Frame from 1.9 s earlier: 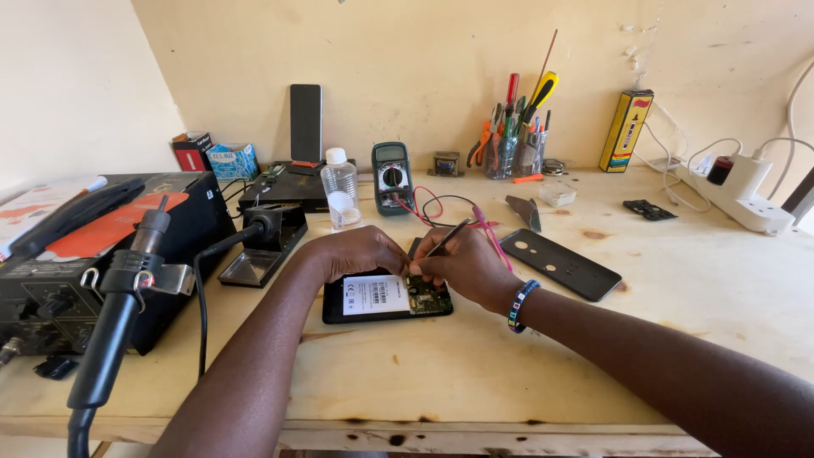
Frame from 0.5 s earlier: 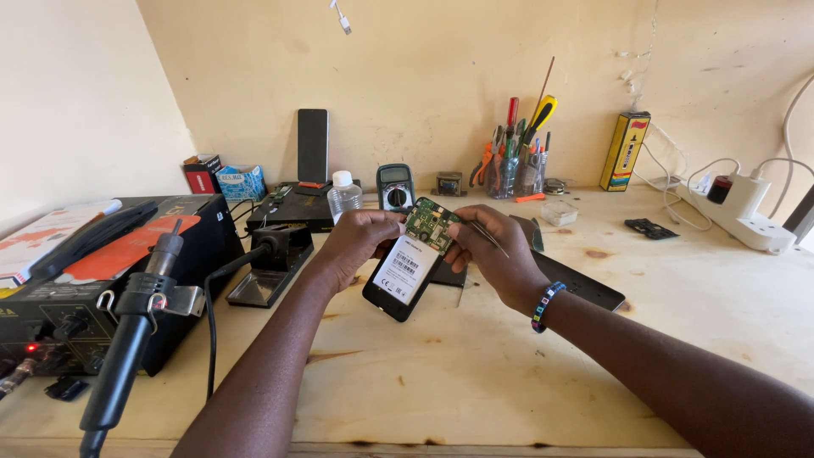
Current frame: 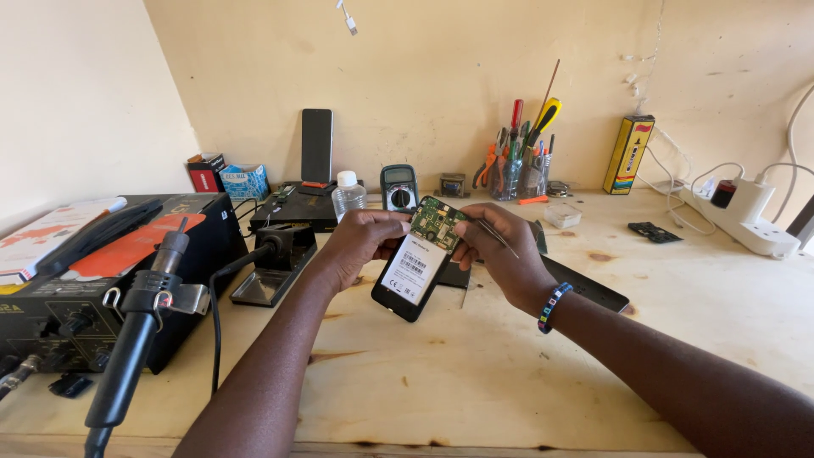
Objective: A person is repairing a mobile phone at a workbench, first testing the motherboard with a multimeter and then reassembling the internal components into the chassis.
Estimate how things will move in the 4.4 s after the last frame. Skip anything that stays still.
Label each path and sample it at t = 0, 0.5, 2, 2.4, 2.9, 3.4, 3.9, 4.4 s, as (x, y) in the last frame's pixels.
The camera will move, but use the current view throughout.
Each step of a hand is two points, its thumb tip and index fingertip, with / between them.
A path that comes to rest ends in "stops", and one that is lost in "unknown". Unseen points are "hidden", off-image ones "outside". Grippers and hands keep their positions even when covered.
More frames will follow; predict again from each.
opened black smartphone with white label: (418, 258) (407, 248) (422, 245) (441, 249) (449, 249) (452, 251) (448, 248) (439, 249)
black plastic motherboard cover: (654, 233) (654, 233) (544, 161) (471, 172) (451, 203) (454, 208) (454, 202) (446, 208)
metal tweezers: (496, 238) (532, 181) hidden (633, 268) stops
left hand: (404, 226)/(413, 215) (396, 215)/(398, 210) (429, 232)/(421, 217) (455, 229)/(432, 203) (456, 235)/(447, 207) (457, 237)/(450, 209) (448, 207)/(448, 199) (431, 196)/(433, 186)
right hand: (459, 228)/(455, 216) (513, 179)/(501, 171) (546, 178)/(541, 152) (478, 189)/(480, 158) (472, 210)/(458, 178) (471, 209)/(456, 179) (463, 210)/(455, 179) (457, 201)/(452, 194)

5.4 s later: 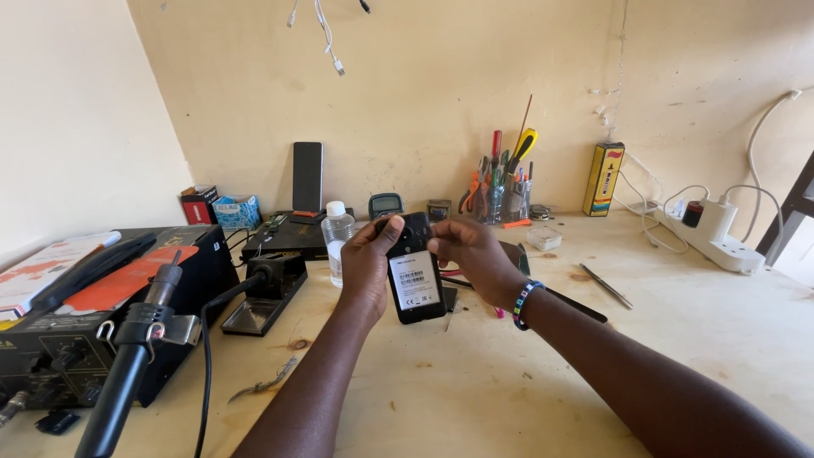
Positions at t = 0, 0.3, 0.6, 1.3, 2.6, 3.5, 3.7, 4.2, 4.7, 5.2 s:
opened black smartphone with white label: (415, 271) (422, 267) (429, 261) (416, 264) (424, 263) (417, 263) (417, 263) (422, 252) (417, 251) (402, 263)
black plastic motherboard cover: (411, 234) (416, 230) (424, 223) (430, 230) (421, 222) (419, 223) (421, 221) (422, 223) (418, 230) (390, 222)
left hand: (404, 220)/(403, 216) (416, 229)/(412, 229) (416, 238)/(414, 242) (424, 241)/(421, 240) (411, 227)/(407, 235) (407, 221)/(406, 228) (405, 222)/(405, 233) (409, 229)/(405, 213) (416, 228)/(414, 215) (404, 221)/(400, 216)
right hand: (428, 243)/(425, 238) (439, 239)/(433, 235) (448, 234)/(440, 232) (431, 223)/(423, 202) (427, 230)/(420, 218) (433, 235)/(420, 223) (434, 235)/(422, 221) (438, 217)/(428, 204) (432, 227)/(424, 211) (416, 246)/(410, 235)

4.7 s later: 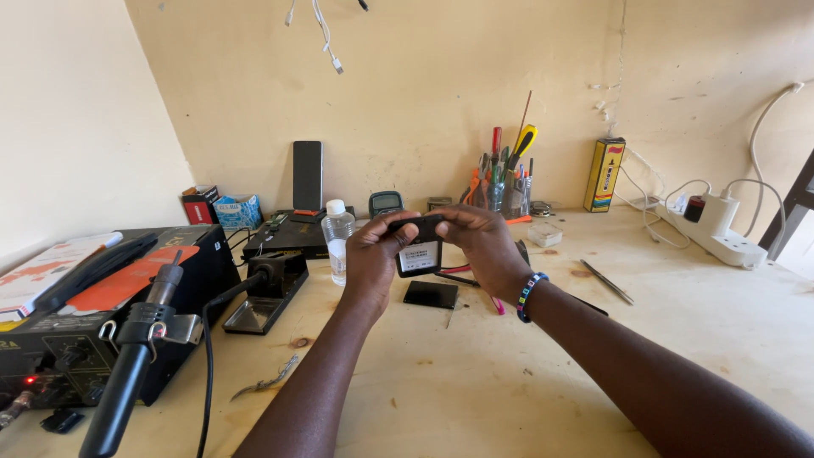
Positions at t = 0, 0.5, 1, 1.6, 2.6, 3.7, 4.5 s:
opened black smartphone with white label: (418, 248) (404, 260) (393, 264) (382, 287) (397, 296) (396, 294) (374, 278)
black plastic motherboard cover: (420, 228) (391, 220) (376, 222) (381, 245) (406, 253) (404, 249) (373, 235)
pink pen-like tool: (497, 304) (497, 304) (497, 304) (473, 272) (476, 172) (480, 163) (482, 173)
left hand: (418, 226)/(416, 212) (405, 218)/(401, 213) (394, 215)/(405, 223) (404, 245)/(398, 258) (420, 256)/(416, 261) (417, 252)/(414, 258) (389, 234)/(380, 245)
right hand: (434, 225)/(426, 208) (418, 243)/(412, 233) (510, 192)/(510, 184) (463, 262)/(474, 264) (498, 143)/(488, 137) (503, 129)/(501, 106) (570, 245)/(585, 251)

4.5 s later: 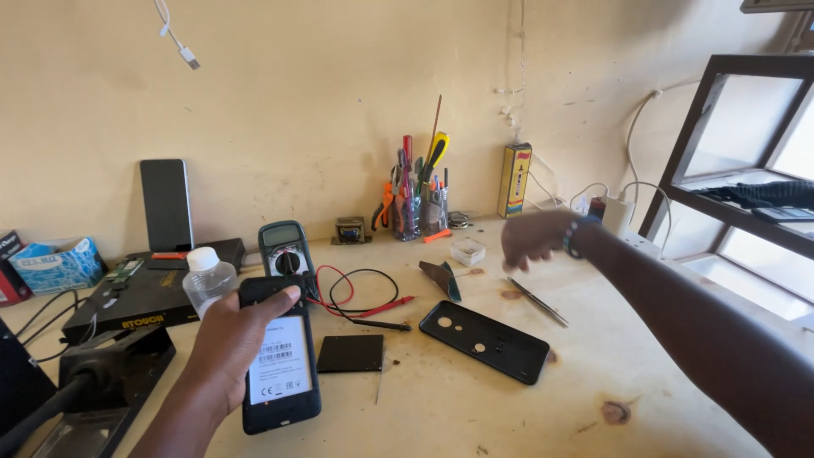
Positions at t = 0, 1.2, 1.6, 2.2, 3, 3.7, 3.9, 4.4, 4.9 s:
opened black smartphone with white label: (279, 356) (293, 364) (295, 365) (281, 355) (278, 396) (281, 397) (284, 397) (265, 376) (279, 362)
black plastic motherboard cover: (272, 295) (292, 302) (294, 303) (274, 295) (295, 333) (297, 338) (300, 338) (276, 317) (280, 304)
metal tweezers: (538, 302) (423, 177) hidden hidden hidden hidden hidden hidden hidden
digital multimeter: (286, 256) (286, 256) (286, 256) (286, 256) (280, 265) (291, 241) (296, 237) stops
red and black multimeter probe leads: (362, 302) (362, 302) (362, 302) (363, 307) (370, 283) (375, 264) (381, 259) (377, 285) (377, 285)
left hand: (294, 292)/(283, 306) (312, 298)/(308, 304) (313, 302)/(308, 301) (307, 295)/(291, 299) (312, 337)/(305, 339) (313, 341)/(276, 335) (299, 346)/(287, 343) (295, 327)/(282, 324) (305, 307)/(291, 310)
right hand: (505, 265)/(520, 270) (422, 164)/(417, 161) (421, 165)/(414, 162) (379, 298)/(377, 293) (296, 312)/(268, 260) (311, 270)/(279, 250) (302, 280)/(291, 250) (361, 357)/(364, 341) (381, 362)/(378, 359)

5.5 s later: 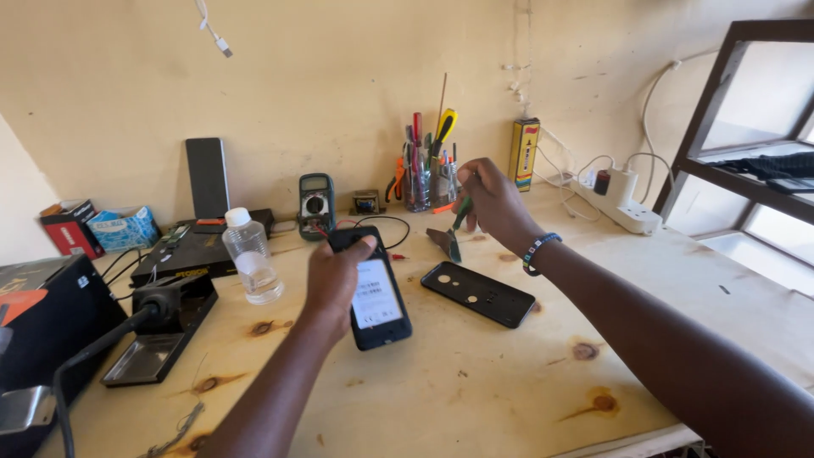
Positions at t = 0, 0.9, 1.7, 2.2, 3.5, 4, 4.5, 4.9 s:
opened black smartphone with white label: (371, 290) (360, 306) (374, 295) (378, 301) (362, 274) stops
black plastic motherboard cover: (356, 243) (351, 261) (372, 249) (374, 252) hidden hidden hidden hidden
small green screwdriver: (460, 216) (464, 255) (477, 246) hidden (561, 248) stops
left hand: (376, 244)/(366, 242) (354, 248)/(359, 252) (341, 226)/(378, 218) (341, 226)/(381, 223) (387, 259)/(370, 217) (400, 259)/(362, 212) (389, 252)/(344, 211) (387, 256)/(345, 214)
right hand: (464, 173)/(457, 177) (463, 275)/(467, 276) (471, 250)/(476, 252) (445, 250)/(455, 246) (385, 232)/(373, 206) (385, 221)/(375, 208) (383, 240)/(373, 239) (382, 244)/(373, 241)

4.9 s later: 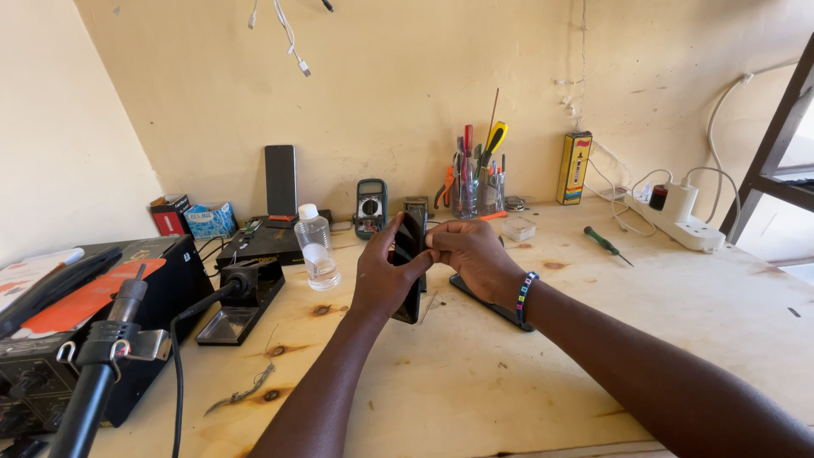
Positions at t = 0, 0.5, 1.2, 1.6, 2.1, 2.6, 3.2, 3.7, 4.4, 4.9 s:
opened black smartphone with white label: (410, 267) (411, 267) (394, 257) (397, 262) (400, 265) (410, 267) (400, 266) (392, 264) (390, 272) (399, 239)
black plastic motherboard cover: hidden hidden hidden hidden hidden hidden hidden (398, 221) (413, 237) (434, 244)
left hand: (433, 250)/(397, 212) (435, 257)/(398, 212) (413, 240)/(375, 207) (417, 240)/(381, 209) (418, 242)/(382, 211) (434, 257)/(393, 217) (420, 240)/(400, 219) (377, 218)/(409, 227) (381, 220)/(424, 228) (335, 214)/(400, 225)
right hand: (429, 241)/(421, 238) (422, 242)/(416, 228) (406, 226)/(399, 213) (418, 230)/(413, 223) (420, 233)/(414, 225) (430, 238)/(416, 222) (422, 229)/(408, 223) (404, 240)/(398, 224) (401, 237)/(392, 209) (431, 226)/(429, 224)

